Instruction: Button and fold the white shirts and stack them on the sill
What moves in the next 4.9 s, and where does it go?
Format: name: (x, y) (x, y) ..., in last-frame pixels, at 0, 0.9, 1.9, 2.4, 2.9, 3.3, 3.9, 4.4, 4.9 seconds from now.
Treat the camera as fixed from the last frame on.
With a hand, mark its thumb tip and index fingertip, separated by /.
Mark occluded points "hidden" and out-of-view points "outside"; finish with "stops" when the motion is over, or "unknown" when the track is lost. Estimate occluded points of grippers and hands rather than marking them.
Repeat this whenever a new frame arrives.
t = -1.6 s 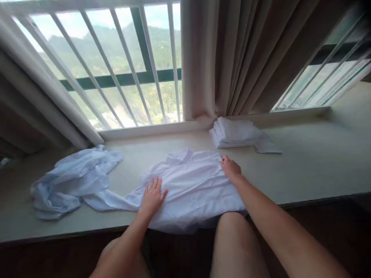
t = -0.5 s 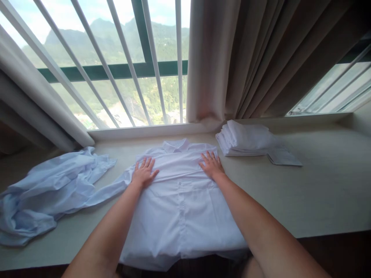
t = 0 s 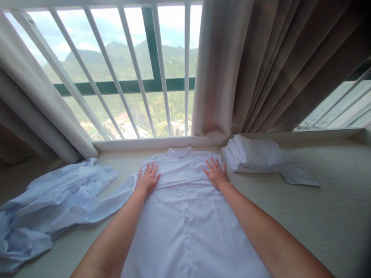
white button-up shirt: (185, 212) (185, 219) (186, 222) (187, 222) (187, 218) (187, 213) stops
left hand: (159, 173)/(157, 165) outside outside outside outside outside/(155, 252) (143, 258)/(140, 234) (148, 223)/(140, 207) (146, 200)/(140, 188)
right hand: (204, 170)/(206, 161) outside outside outside unknown

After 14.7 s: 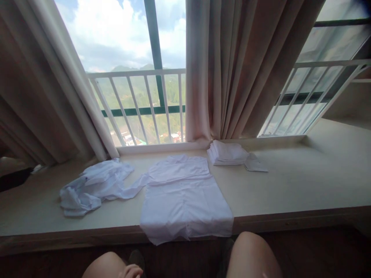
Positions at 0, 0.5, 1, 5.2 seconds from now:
white button-up shirt: (184, 198) (184, 200) (184, 206) hidden

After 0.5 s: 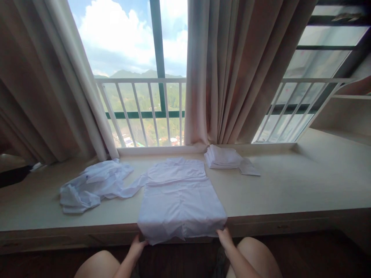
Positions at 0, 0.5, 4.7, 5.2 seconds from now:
left hand: (147, 238)/(146, 232) (158, 261)/(157, 257) unknown

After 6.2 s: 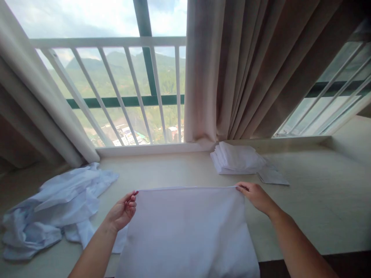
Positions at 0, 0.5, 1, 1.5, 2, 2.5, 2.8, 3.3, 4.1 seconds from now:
left hand: (134, 194)/(135, 193) (145, 190)/(146, 189) (144, 201)/(145, 200) (158, 249)/(159, 229) (153, 242)/(155, 225) (153, 228)/(156, 214) (160, 231)/(164, 216) (149, 244)/(151, 226) (143, 250)/(146, 231)
right hand: (236, 187)/(233, 189) (224, 185)/(224, 189) (225, 193)/(226, 185) (211, 248)/(214, 226) (209, 239)/(211, 219) (206, 227)/(208, 209) (200, 228)/(203, 210) (213, 237)/(214, 218) (218, 243)/(219, 222)

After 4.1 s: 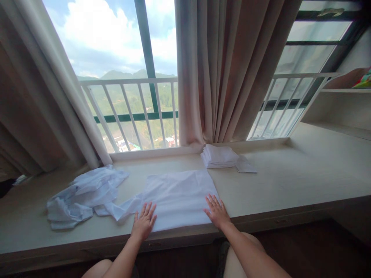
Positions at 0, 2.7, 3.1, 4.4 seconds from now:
white button-up shirt: (181, 200) (185, 216) (187, 215) (207, 198)
left hand: (154, 216)/(155, 205) (150, 221)/(150, 225) (151, 209)/(148, 212) unknown
right hand: (205, 210)/(206, 197) (166, 277)/(157, 252) (168, 268)/(161, 242) (233, 204)/(220, 200)

